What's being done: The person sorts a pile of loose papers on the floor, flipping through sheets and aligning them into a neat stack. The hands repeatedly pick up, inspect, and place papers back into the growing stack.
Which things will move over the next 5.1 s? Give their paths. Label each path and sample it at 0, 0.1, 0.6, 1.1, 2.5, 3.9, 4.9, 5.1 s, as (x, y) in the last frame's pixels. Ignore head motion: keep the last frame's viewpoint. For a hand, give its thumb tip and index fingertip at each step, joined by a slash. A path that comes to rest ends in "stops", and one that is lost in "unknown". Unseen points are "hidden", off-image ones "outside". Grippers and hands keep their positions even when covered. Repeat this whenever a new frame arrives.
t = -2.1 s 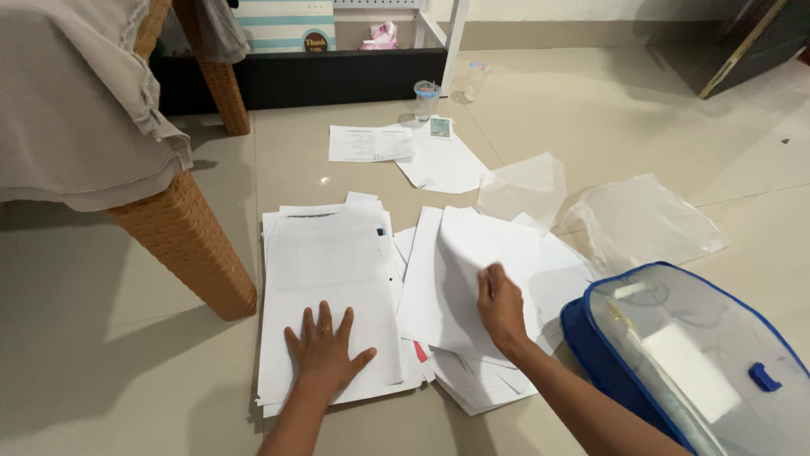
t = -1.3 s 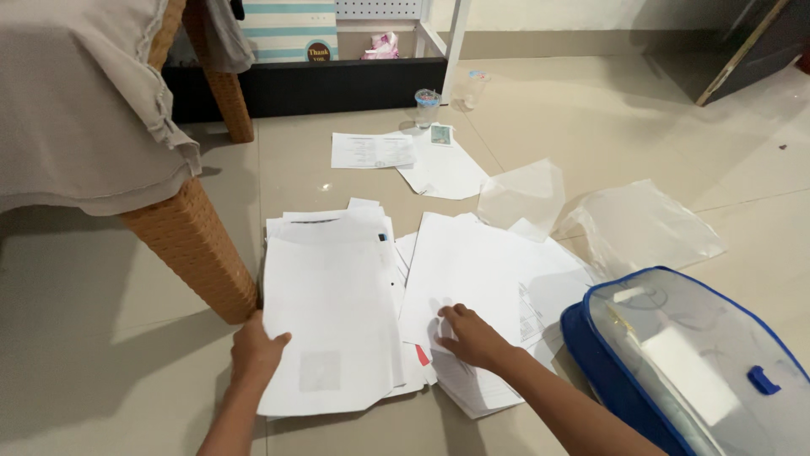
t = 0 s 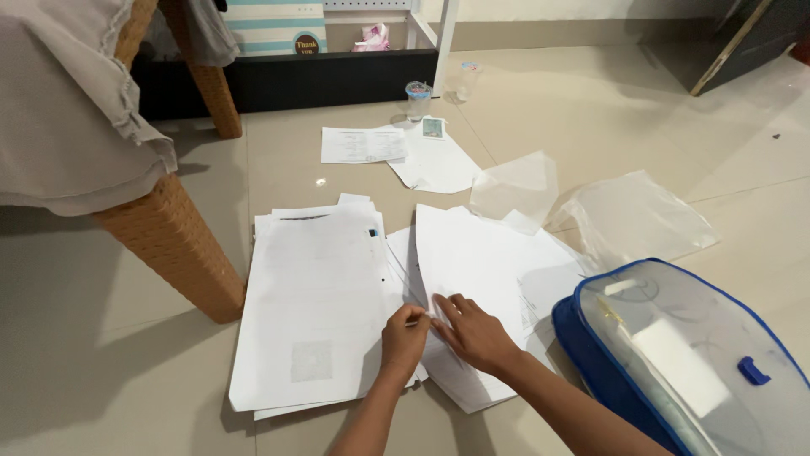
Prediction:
plain white sheet: (466, 271) (468, 268) (366, 282) (326, 306) hidden hidden hidden hidden
plain white sheet: hidden hidden (483, 265) (481, 267) (319, 306) (329, 298) (307, 303) (307, 303)
Kartu Keluarga printed sheet: hidden hidden (455, 303) (455, 303) (455, 303) (468, 275) (344, 204) (350, 187)
left hand: (427, 316)/(426, 317) (427, 312)/(426, 315) (289, 310)/(289, 312) (253, 362)/(251, 373) (272, 335)/(258, 326) (387, 370)/(386, 328) (351, 245)/(366, 252) (359, 251)/(349, 256)
right hand: (437, 326)/(440, 296) (437, 323)/(439, 298) (479, 308)/(481, 300) (472, 315)/(471, 306) (453, 333)/(462, 302) (472, 341)/(470, 330) (427, 198)/(422, 194) (469, 211)/(472, 203)

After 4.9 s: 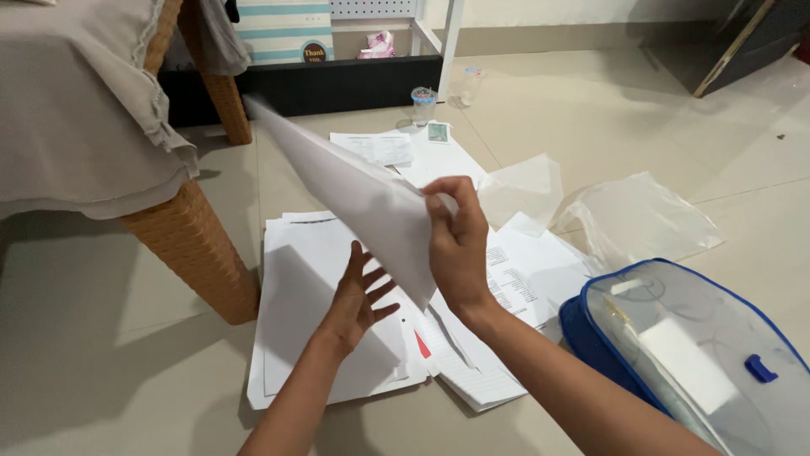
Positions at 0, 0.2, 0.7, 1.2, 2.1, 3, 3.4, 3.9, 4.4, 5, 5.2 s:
Kartu Keluarga printed sheet: (361, 203) (362, 189) (444, 289) (443, 289) (334, 220) (328, 303) hidden hidden hidden hidden hidden
white document sheet: hidden hidden hidden (511, 259) (441, 334) (435, 290) (343, 250) (325, 305) stops
printed certificate with QR code: (504, 281) (504, 281) (504, 281) (504, 281) (504, 281) (504, 281) (504, 281) (504, 281) (504, 281) (471, 263) (410, 194)
left hand: (358, 247)/(372, 254) (365, 253)/(355, 258) (423, 331)/(400, 310) (399, 341)/(394, 322) (319, 264)/(279, 257) (352, 284)/(348, 291) (326, 282)/(317, 272) (291, 327)/(273, 318) (291, 327)/(266, 306) (329, 302)/(313, 288) (352, 258)/(343, 268)
right hand: (432, 200)/(428, 196) (473, 213)/(475, 205) (529, 290)/(524, 281) (562, 263)/(552, 256) (431, 263)/(422, 246) (464, 313)/(459, 285) (382, 350)/(373, 307) (455, 359)/(476, 319) (464, 353)/(472, 333) (461, 282)/(459, 282) (431, 228)/(437, 237)

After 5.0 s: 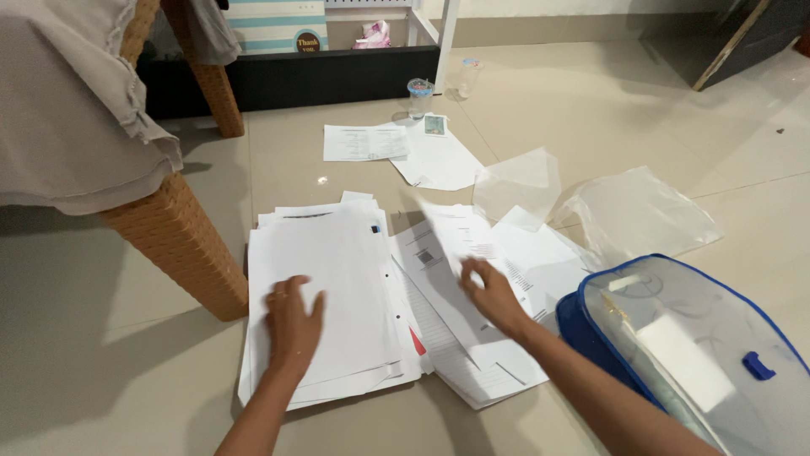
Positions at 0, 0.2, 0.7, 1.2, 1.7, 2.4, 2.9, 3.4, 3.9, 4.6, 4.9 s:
printed certificate with QR code: (471, 263) (406, 192) (311, 253) (327, 296) (323, 302) (323, 302) (323, 302) hidden hidden hidden hidden
printed certificate with QR code: (437, 279) (437, 279) (437, 279) (437, 279) (437, 279) (469, 270) (341, 201) (326, 316) (326, 307) stops
left hand: (324, 300)/(308, 285) (347, 255)/(339, 265) (284, 289)/(266, 274) (288, 328)/(263, 313) (331, 349)/(290, 313) (336, 352)/(295, 317) (298, 247)/(299, 250) (287, 334)/(264, 327) (337, 321)/(297, 286) (371, 331)/(326, 292) (371, 332)/(325, 295)
right hand: (460, 279)/(457, 279) (429, 224)/(435, 234) (399, 298)/(403, 305) (415, 320)/(420, 318) (461, 330)/(465, 314) (462, 323)/(464, 316) (400, 241)/(408, 252) (491, 305)/(508, 282) (489, 307)/(512, 285) (491, 300)/(516, 277) (511, 297)/(517, 284)

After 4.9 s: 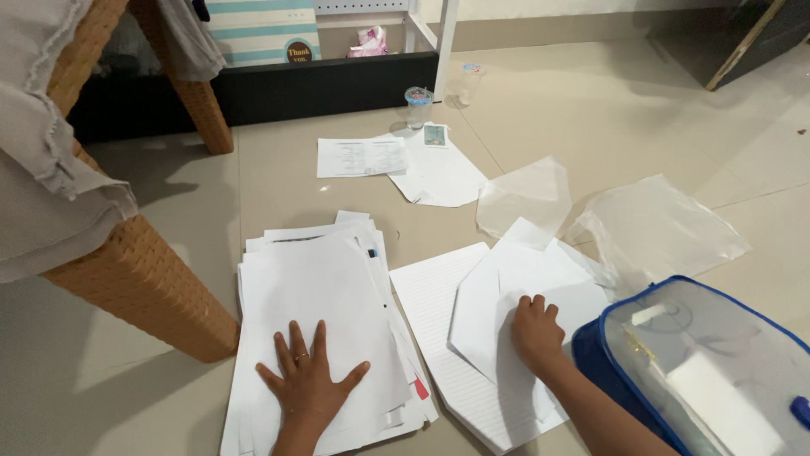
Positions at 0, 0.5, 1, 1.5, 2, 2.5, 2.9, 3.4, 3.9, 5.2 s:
small white sheet: (542, 298) (539, 292) (545, 299) (342, 253) (292, 348) (304, 320) (297, 327) stops
two-page printed document with photo: (478, 310) (478, 310) (478, 310) (478, 310) (478, 310) (478, 310) (529, 331) (488, 328) (369, 354) (371, 378)
left hand: (368, 368)/(318, 326) (367, 366)/(318, 325) (369, 365)/(319, 324) (291, 318)/(287, 309) (277, 357)/(244, 324) (315, 343)/(277, 306) (340, 376)/(300, 330) (369, 308)/(360, 312) (372, 345)/(356, 352) (379, 373)/(371, 343)
right hand: (520, 323)/(527, 308) (493, 314)/(529, 283) (529, 313)/(545, 268) (385, 291)/(348, 263) (354, 373)/(358, 318) (459, 358)/(463, 309) (471, 344)/(476, 335) (451, 325)/(452, 319) (410, 392)/(405, 376) (385, 367)/(376, 354)

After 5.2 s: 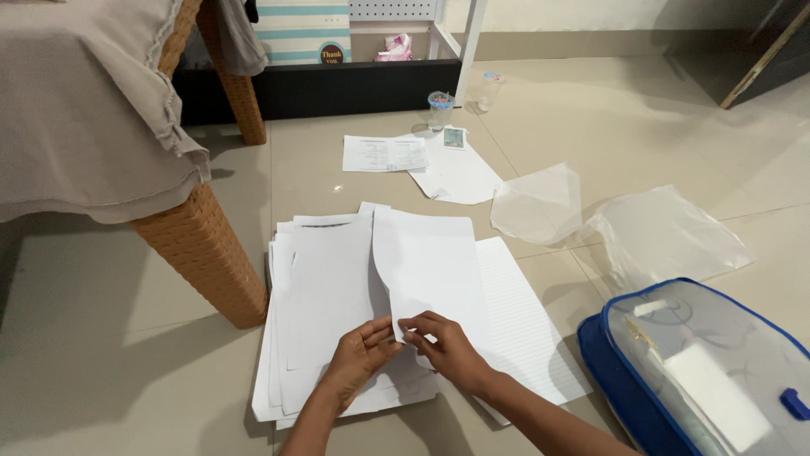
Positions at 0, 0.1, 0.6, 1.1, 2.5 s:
two-page printed document with photo: (428, 279) (429, 279) (431, 278) (400, 270) (343, 315)
left hand: (400, 344)/(393, 320) (401, 344)/(392, 319) (407, 337)/(406, 311) (295, 340)/(292, 320) (288, 366)/(280, 370)
right hand: (407, 336)/(399, 327) (406, 335)/(398, 325) (412, 332)/(414, 309) (493, 288)/(492, 279) (394, 348)/(390, 320)

